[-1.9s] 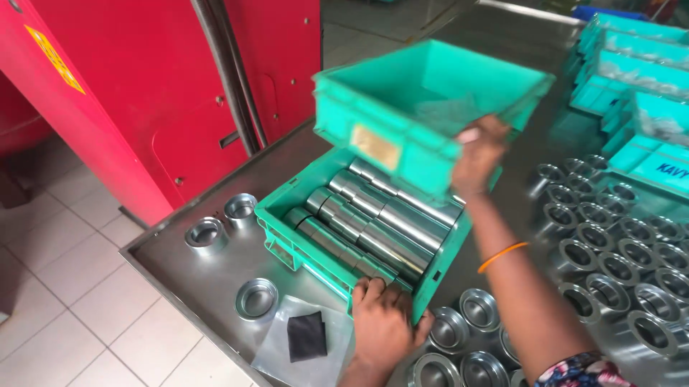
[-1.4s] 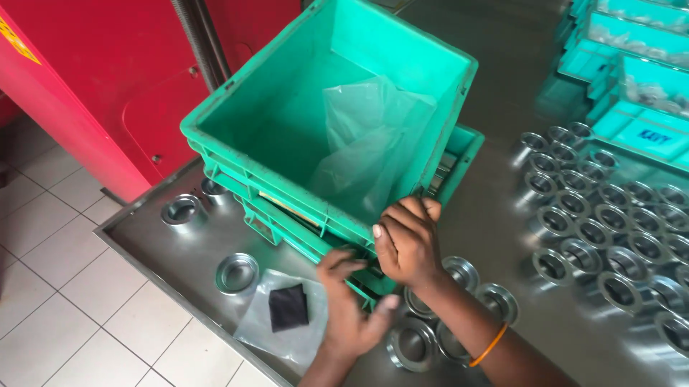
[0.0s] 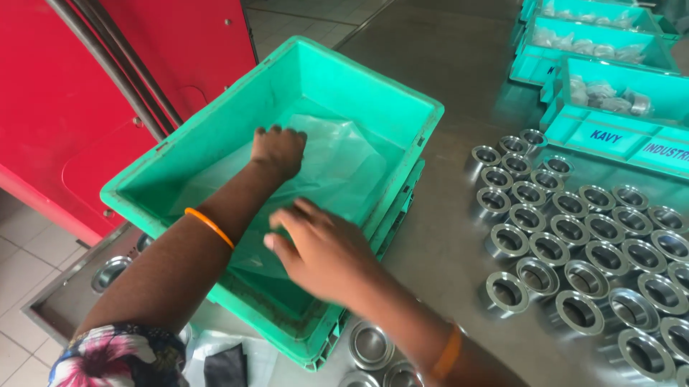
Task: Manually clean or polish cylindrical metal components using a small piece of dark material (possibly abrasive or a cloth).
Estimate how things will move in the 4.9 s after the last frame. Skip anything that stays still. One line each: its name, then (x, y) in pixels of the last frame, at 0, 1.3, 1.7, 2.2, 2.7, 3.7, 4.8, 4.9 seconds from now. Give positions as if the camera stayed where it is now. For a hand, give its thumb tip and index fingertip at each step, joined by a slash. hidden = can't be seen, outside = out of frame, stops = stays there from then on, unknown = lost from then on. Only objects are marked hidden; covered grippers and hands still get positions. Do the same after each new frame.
clear plastic liner sheet: (318, 172) (288, 170) (296, 157) (338, 165) (316, 129) (304, 144) (327, 139) (332, 140)
steel ring: hidden (477, 364) (454, 331) (537, 315) (309, 261) (303, 275) stops
steel ring: (446, 347) (446, 347) (441, 351) (502, 323) (284, 249) (283, 262) stops
steel ring: (404, 377) (404, 377) (404, 377) (404, 377) (404, 377) (427, 354) (286, 228) (294, 250)
steel ring: (370, 344) (370, 344) (370, 344) (370, 344) (370, 344) (370, 344) (261, 225) (273, 233)
left hand: (299, 164)/(298, 143) (296, 184)/(285, 162) (264, 214)/(264, 194) (291, 184)/(285, 164) (296, 195)/(286, 194) (301, 195)/(315, 139) (274, 167)/(267, 163) (274, 167)/(268, 157)
right hand: (267, 253)/(281, 240) outside/(479, 374) (443, 370)/(451, 347) (522, 341)/(522, 327) (302, 273)/(277, 248) (413, 381)/(423, 362) (298, 255)/(270, 209) (285, 261)/(262, 229)

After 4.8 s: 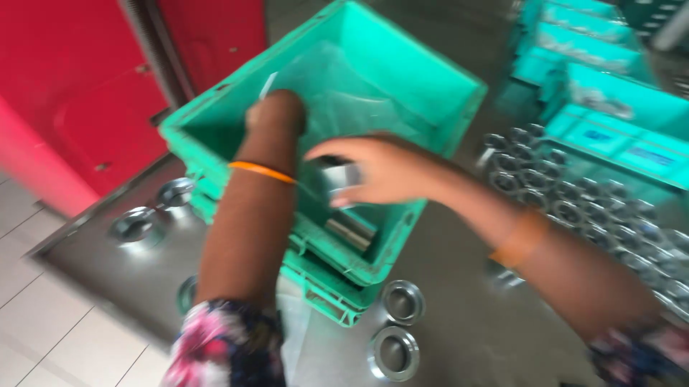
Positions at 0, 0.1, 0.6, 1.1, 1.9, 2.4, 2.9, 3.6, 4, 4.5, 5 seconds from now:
clear plastic liner sheet: (339, 113) (346, 114) (326, 139) (324, 132) (337, 133) (329, 102) (366, 126) (445, 177) stops
steel ring: (344, 180) (338, 206) (301, 203) (301, 203) (301, 203) (301, 203) (301, 203) (301, 203) hidden hidden hidden
steel ring: (321, 175) (318, 189) (283, 190) (283, 190) (283, 190) (283, 190) (283, 190) (283, 190) hidden hidden hidden
steel ring: (403, 302) (403, 302) (403, 302) (421, 297) (480, 305) (296, 177) (268, 175) hidden hidden hidden hidden
steel ring: (393, 354) (393, 354) (393, 354) (393, 354) (448, 321) hidden hidden hidden hidden hidden hidden
steel ring: (504, 255) (504, 255) (504, 255) (504, 255) (504, 255) hidden hidden (501, 242) (575, 340) (578, 353) (590, 355)
left hand: (295, 133)/(286, 129) (295, 133)/(287, 124) (299, 163)/(280, 154) (289, 143)/(261, 142) (272, 117)/(264, 118) (301, 68)/(293, 59) unknown
right hand: (348, 209)/(322, 163) (327, 217)/(299, 188) (392, 279)/(380, 271) (414, 329)/(418, 312) (469, 342)/(459, 304) (289, 174)/(277, 164) (475, 218)/(485, 193) (563, 337)/(559, 324) (556, 344)/(544, 317) (550, 353)/(543, 332) (564, 350)/(565, 319)

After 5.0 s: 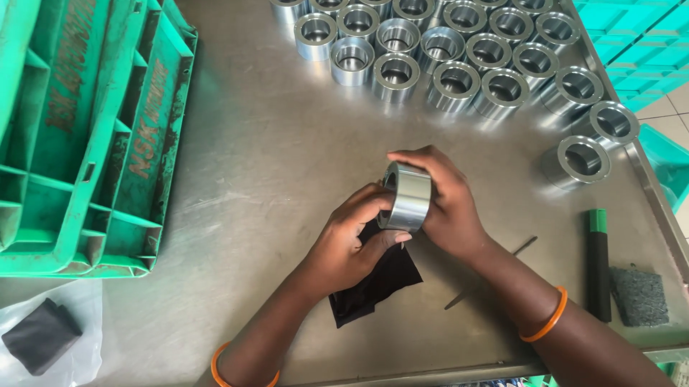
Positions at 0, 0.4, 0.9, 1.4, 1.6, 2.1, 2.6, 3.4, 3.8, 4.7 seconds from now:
steel ring: (406, 197) (385, 197) (419, 250) (419, 258) (425, 243) (418, 260) (402, 198) (381, 198) (419, 241) (424, 238)
dark green abrasive pad: (434, 217) (434, 217) (421, 206) hidden hidden hidden (445, 209) (445, 209) (448, 208) hidden
left hand: (407, 235)/(403, 212) (403, 236)/(399, 197) (427, 291)/(416, 265) (420, 271)/(428, 249) (416, 279)/(431, 252) (416, 277)/(428, 238) (415, 240)/(416, 209) (407, 239)/(399, 204) (422, 278)/(419, 261) (420, 268)/(424, 244)
right hand: (399, 196)/(388, 160) (404, 211)/(397, 230) (412, 182)/(411, 181) (353, 245)/(349, 220) (385, 199)/(366, 201) (357, 244)/(352, 224) (417, 168)/(409, 145) (407, 200)/(388, 199) (426, 162)/(418, 159) (371, 212)/(361, 201)

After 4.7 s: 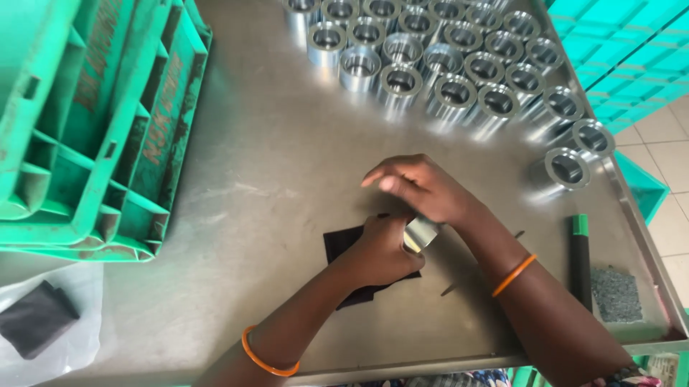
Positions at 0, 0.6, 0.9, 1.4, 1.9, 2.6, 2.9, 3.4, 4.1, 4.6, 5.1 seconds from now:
steel ring: (420, 233) (419, 236) (418, 237) (420, 196) (407, 184) (409, 177) (408, 179) (408, 177) (424, 232) (429, 242) (430, 236)
left hand: (417, 259)/(420, 237) (425, 248)/(429, 222) (425, 254)/(429, 232) (429, 239)/(423, 199) (410, 214)/(411, 193) (410, 213)/(408, 192) (407, 209)/(410, 190) (404, 209)/(411, 191) (435, 258)/(429, 244) (443, 260)/(444, 235) (439, 254)/(440, 223)
right hand: (375, 198)/(365, 190) (348, 215)/(346, 191) (367, 194)/(364, 176) (421, 167)/(414, 144) (418, 178)/(399, 145) (408, 179)/(396, 143) (406, 181)/(395, 146) (400, 185)/(387, 151) (410, 168)/(413, 161) (382, 196)/(362, 185) (347, 229)/(341, 197)

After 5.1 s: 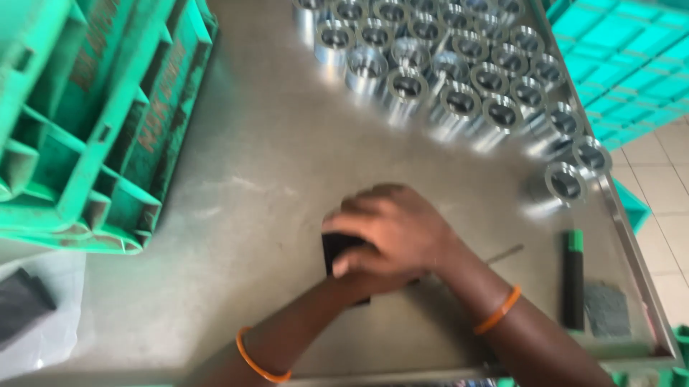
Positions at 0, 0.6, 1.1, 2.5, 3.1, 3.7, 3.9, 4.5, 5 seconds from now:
steel ring: (422, 252) (424, 246) (418, 249) (410, 191) (407, 191) (383, 190) (361, 184) (357, 212) (343, 200)
steel ring: (498, 116) (498, 116) (498, 116) (498, 116) (498, 116) (498, 116) (498, 116) (498, 116) (499, 131)
dark green abrasive pad: hidden hidden (415, 221) hidden hidden hidden (440, 207) stops
left hand: (430, 270)/(431, 241) (423, 268)/(427, 251) (421, 271)/(425, 247) (405, 228)/(404, 206) (402, 228)/(401, 206) (361, 187)/(377, 189) (320, 167)/(355, 173) (347, 173)/(351, 151) (355, 214)/(340, 135)
right hand: (345, 243)/(339, 213) (383, 200)/(368, 199) (389, 196)/(374, 205) (398, 201)/(388, 175) (393, 200)/(384, 173) (394, 189)/(387, 164) (377, 198)/(372, 177) (351, 261)/(344, 220) (448, 165)/(489, 128)

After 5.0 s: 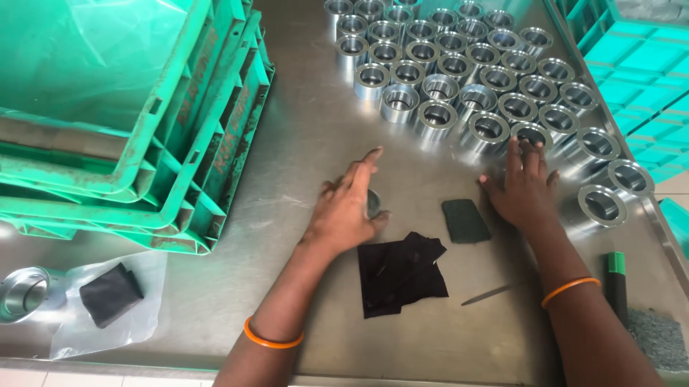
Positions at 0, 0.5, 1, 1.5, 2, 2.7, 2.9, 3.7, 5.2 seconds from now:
steel ring: (370, 203) (305, 185) stops
steel ring: (529, 141) (449, 196) (439, 204) (437, 200) (437, 204) (436, 203) (440, 198) (389, 198) (338, 172)
steel ring: (600, 206) (600, 206) (600, 206) (600, 206) (600, 206) (600, 206) (600, 206) (600, 206) (442, 210)
left hand: (384, 219)/(371, 146) (408, 195)/(404, 183) (439, 237)/(432, 213) (439, 233)/(431, 213) (439, 235)/(436, 211) (438, 230)/(437, 210) (442, 231)/(438, 211) (345, 170)/(398, 167) (445, 232)/(440, 218)
right hand: (479, 175)/(521, 139) (451, 194)/(449, 167) (436, 204)/(427, 175) (423, 207)/(417, 187) (432, 206)/(435, 172) (431, 201)/(433, 167) (426, 212)/(421, 187) (415, 228)/(409, 201) (433, 219)/(424, 200)

